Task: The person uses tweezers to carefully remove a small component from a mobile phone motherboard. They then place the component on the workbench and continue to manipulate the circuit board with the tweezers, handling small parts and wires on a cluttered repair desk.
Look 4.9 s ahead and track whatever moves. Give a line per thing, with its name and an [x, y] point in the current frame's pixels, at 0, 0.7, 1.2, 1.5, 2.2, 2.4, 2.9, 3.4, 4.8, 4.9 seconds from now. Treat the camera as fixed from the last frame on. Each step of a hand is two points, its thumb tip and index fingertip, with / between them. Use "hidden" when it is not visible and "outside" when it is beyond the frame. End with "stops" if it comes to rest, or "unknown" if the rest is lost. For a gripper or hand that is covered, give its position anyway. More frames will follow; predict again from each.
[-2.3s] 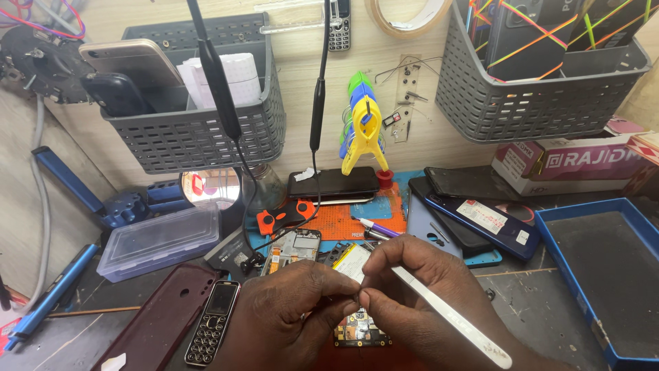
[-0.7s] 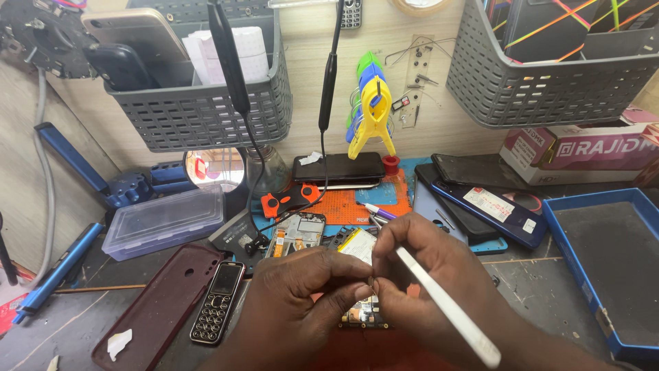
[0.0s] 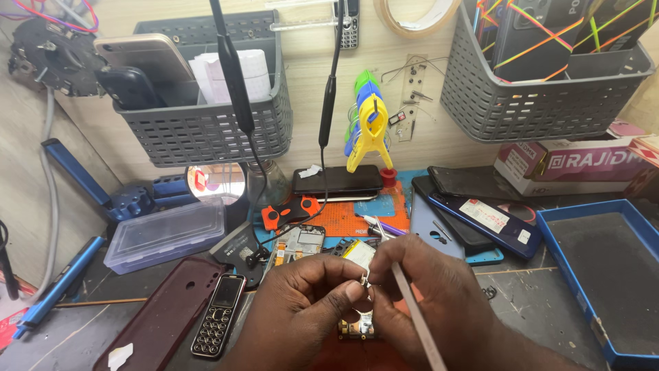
silver metal tweezers: [416, 313] [417, 313] [423, 308] [431, 309] [408, 311] [428, 298] [424, 310] [428, 297] [422, 291] [423, 291]
small phone camera module: [366, 282] [370, 282] [363, 277] [370, 284] [363, 273] [365, 277] [367, 280] [361, 272] stops
left hand: [358, 288]/[368, 281] [364, 292]/[370, 280] [356, 285]/[364, 276] [363, 292]/[366, 281] [355, 280]/[364, 273] [360, 286]/[363, 275] [363, 289]/[366, 280] [356, 280]/[362, 271] stops
right hand: [371, 292]/[382, 271] [373, 293]/[382, 267] [368, 287]/[378, 262] [368, 293]/[376, 264] [367, 288]/[377, 266] [371, 282]/[378, 259] [371, 288]/[381, 265] [372, 282]/[381, 261] [371, 277]/[381, 256] [367, 277]/[376, 254]

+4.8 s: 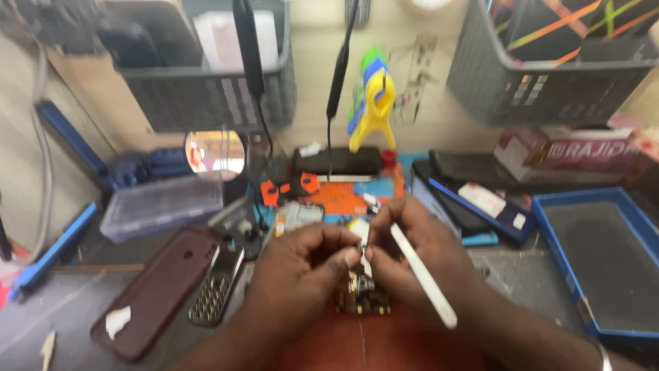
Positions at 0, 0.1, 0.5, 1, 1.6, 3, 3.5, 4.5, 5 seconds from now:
silver metal tweezers: [421, 273] [422, 273] [428, 262] [422, 266] [405, 312] [196, 282] [199, 281] [193, 299] [195, 299]
small phone camera module: [361, 249] [363, 248] [362, 250] [340, 305] [333, 299] stops
left hand: [353, 258]/[359, 246] [356, 257]/[362, 247] [356, 259]/[364, 248] [332, 308]/[334, 300] [330, 240]/[345, 217] [208, 220]/[199, 217] [241, 212]/[219, 211] [252, 222]/[229, 222] [252, 224]/[230, 222]
right hand: [371, 258]/[382, 238] [367, 258]/[377, 235] [370, 256]/[375, 231] [380, 254]/[383, 239] [370, 294]/[366, 275] [393, 228]/[385, 223] [412, 128]/[414, 125] [409, 116]/[413, 111] [410, 117]/[419, 116]

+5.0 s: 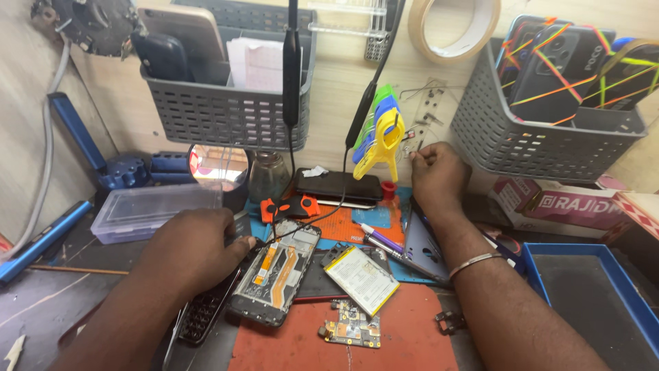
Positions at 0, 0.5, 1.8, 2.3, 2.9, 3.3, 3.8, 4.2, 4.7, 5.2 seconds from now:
silver metal tweezers: [181, 319] [183, 316] [180, 321] [174, 346] [196, 277] stops
small phone camera module: [324, 331] [324, 331] [324, 331] [324, 331] [331, 322] [335, 317] stops
left hand: [250, 245]/[227, 240] [251, 248]/[228, 242] [255, 246]/[230, 242] [284, 287]/[256, 287] [322, 338]/[315, 325] [334, 322]/[324, 318] [321, 324]/[323, 314] stops

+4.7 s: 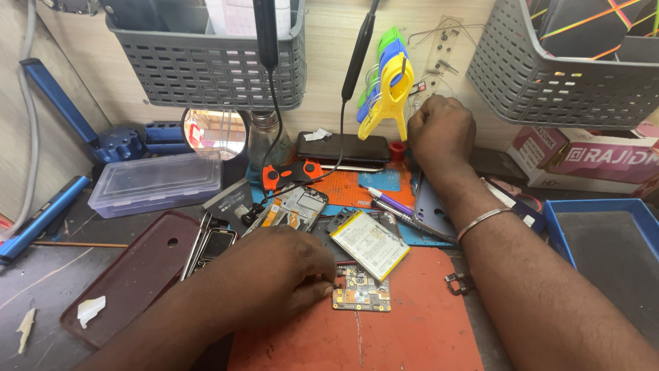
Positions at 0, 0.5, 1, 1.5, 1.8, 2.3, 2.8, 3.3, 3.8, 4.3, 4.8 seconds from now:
left hand: [326, 293]/[328, 281] [325, 292]/[325, 282] [324, 294]/[322, 284] [326, 295]/[324, 285] [328, 293]/[326, 283] [321, 289]/[325, 279] [319, 302]/[316, 290] [320, 306]/[312, 291] [322, 306]/[314, 291] [323, 305]/[310, 293] [327, 298]/[333, 284]
right hand: [420, 113]/[424, 116] [420, 113]/[424, 115] [419, 115]/[423, 117] [420, 116]/[424, 118] [419, 114]/[425, 117] [410, 202]/[420, 202] [368, 281]/[370, 250] [359, 304]/[362, 272] [359, 305]/[366, 280] [353, 304]/[363, 291] [356, 297]/[368, 282]

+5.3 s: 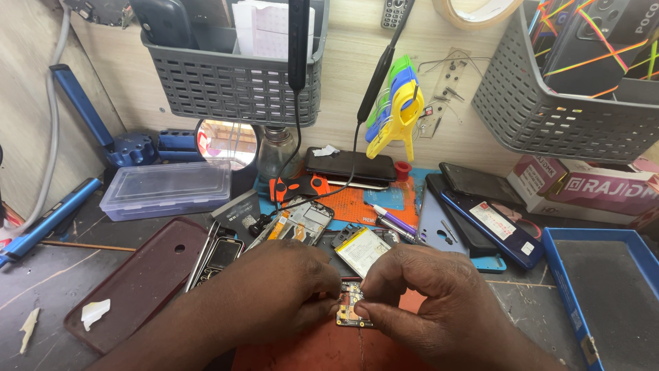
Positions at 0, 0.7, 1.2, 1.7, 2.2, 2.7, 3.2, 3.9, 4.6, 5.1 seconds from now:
small phone camera module: [342, 300] [336, 293] [338, 294] [342, 290] [344, 289] [346, 283] [348, 279] [350, 274] [359, 271] [362, 271]
tiny black rubber cap: hidden hidden [376, 359] [376, 359] [375, 358] [371, 299] [370, 278] [366, 276] stops
left hand: [330, 311]/[327, 301] [325, 304]/[327, 295] [328, 307]/[332, 293] [333, 299]/[329, 287] [338, 297]/[330, 288] [339, 288]/[336, 279] [328, 346]/[323, 324] [342, 267]/[350, 274] [352, 264]/[349, 270] [354, 267]/[357, 264]
right hand: [366, 313]/[376, 300] [381, 341]/[373, 329] [398, 296]/[366, 287] [405, 305]/[392, 308] [389, 368]/[385, 364] [382, 309]/[382, 300] [379, 286]/[365, 274] [385, 278]/[381, 271] [367, 286]/[364, 274] [368, 288]/[370, 281]

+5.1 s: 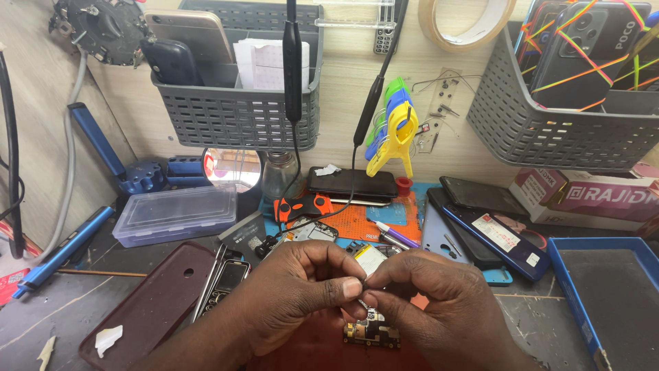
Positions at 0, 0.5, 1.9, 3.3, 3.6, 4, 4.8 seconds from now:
left hand: [355, 282]/[359, 279] [356, 284]/[363, 277] [359, 291]/[365, 284] [360, 288]/[366, 283] [359, 287]/[365, 279] [363, 291]/[363, 288] [366, 301]/[362, 292]

